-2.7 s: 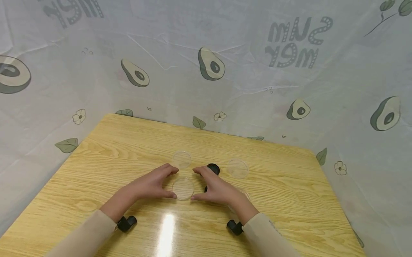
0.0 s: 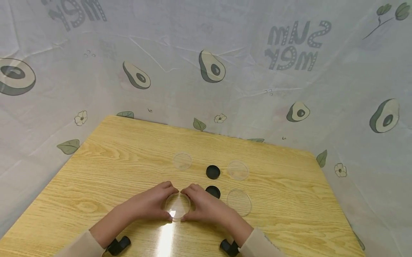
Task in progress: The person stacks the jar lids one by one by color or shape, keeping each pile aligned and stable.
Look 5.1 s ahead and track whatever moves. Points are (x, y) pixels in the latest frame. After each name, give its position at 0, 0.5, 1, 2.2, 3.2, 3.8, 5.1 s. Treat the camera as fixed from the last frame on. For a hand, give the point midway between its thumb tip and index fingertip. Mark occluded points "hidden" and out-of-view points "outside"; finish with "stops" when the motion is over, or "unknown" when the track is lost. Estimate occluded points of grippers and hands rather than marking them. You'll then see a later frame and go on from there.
clear round lid: (178, 206) (175, 212) stops
left hand: (180, 207) (177, 214) (177, 215) (179, 197) (179, 161) (184, 160) (185, 162)
right hand: (184, 207) (182, 213) (183, 213) (190, 198) (191, 161) stops

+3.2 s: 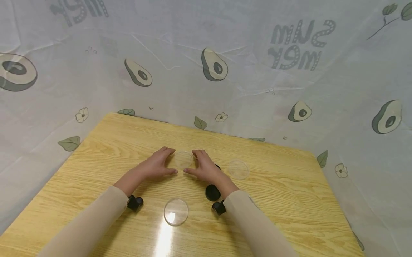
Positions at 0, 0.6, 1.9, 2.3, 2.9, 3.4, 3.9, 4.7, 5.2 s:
clear round lid: (184, 160) (184, 159) (183, 160) (184, 165) (183, 178) (180, 195) (177, 206) (176, 209) (177, 210)
left hand: (180, 160) (185, 159) (185, 160) (186, 166) (184, 179) (181, 195) (178, 207) (176, 212) (178, 211)
right hand: (192, 160) (191, 158) (190, 161) (192, 166) (190, 180) (188, 197) (184, 207) (183, 212) (184, 212)

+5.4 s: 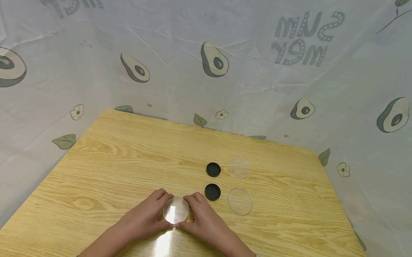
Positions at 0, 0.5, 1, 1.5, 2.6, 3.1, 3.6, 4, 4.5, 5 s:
clear round lid: (176, 210) (177, 213) (178, 217) (183, 230) stops
black round lid: (212, 192) (212, 192) (212, 192) (212, 192) (212, 192) (213, 191) (212, 191) (211, 191) (213, 199) (213, 211)
left hand: (176, 212) (177, 212) (177, 211) (179, 211) (211, 189) (211, 191) (211, 193) (212, 194) (213, 202) (213, 215)
right hand: (183, 213) (184, 212) (183, 213) (187, 209) (220, 191) (217, 193) (216, 193) (216, 193) (217, 200) (217, 213)

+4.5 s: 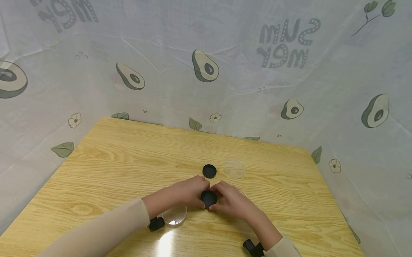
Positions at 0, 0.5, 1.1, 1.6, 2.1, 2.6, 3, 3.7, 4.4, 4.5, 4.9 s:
black round lid: (209, 198) (209, 210) (209, 213) stops
left hand: (208, 201) (209, 214) (209, 217) (209, 217) (212, 210) (210, 173) (210, 169) (210, 172) (210, 172) (210, 173) (212, 176)
right hand: (213, 200) (213, 212) (213, 215) (213, 215) (215, 211) (221, 180) (219, 169) (215, 172) (214, 173) (215, 173) (216, 177)

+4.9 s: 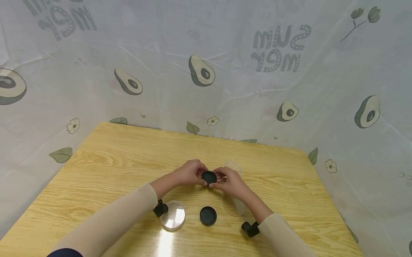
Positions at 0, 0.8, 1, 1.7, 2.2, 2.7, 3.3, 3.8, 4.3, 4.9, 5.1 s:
black round lid: (209, 178) (210, 198) (210, 205) (208, 213) (208, 214) (208, 213) (208, 214) (212, 219) stops
left hand: (210, 179) (212, 198) (211, 205) (210, 215) (210, 217) (209, 216) (210, 214) (219, 203) (237, 192) (237, 200) (236, 201)
right hand: (214, 179) (216, 199) (215, 206) (212, 215) (213, 216) (213, 216) (213, 215) (224, 210) (244, 194) (245, 198) (244, 200)

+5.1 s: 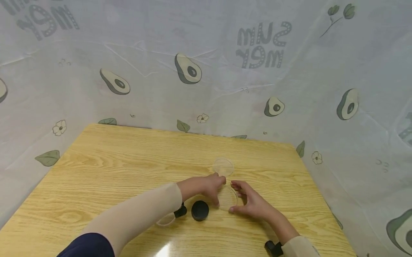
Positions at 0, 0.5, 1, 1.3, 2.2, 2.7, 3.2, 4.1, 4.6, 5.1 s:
clear round lid: (227, 198) (226, 198) (228, 200) (234, 209) (239, 217) stops
left hand: (226, 195) (224, 197) (226, 198) (230, 206) (235, 215) (235, 214) (236, 206) (221, 163) stops
right hand: (234, 194) (233, 196) (235, 199) (240, 206) (245, 215) (245, 216) (246, 208) (233, 166) (231, 166) (230, 166)

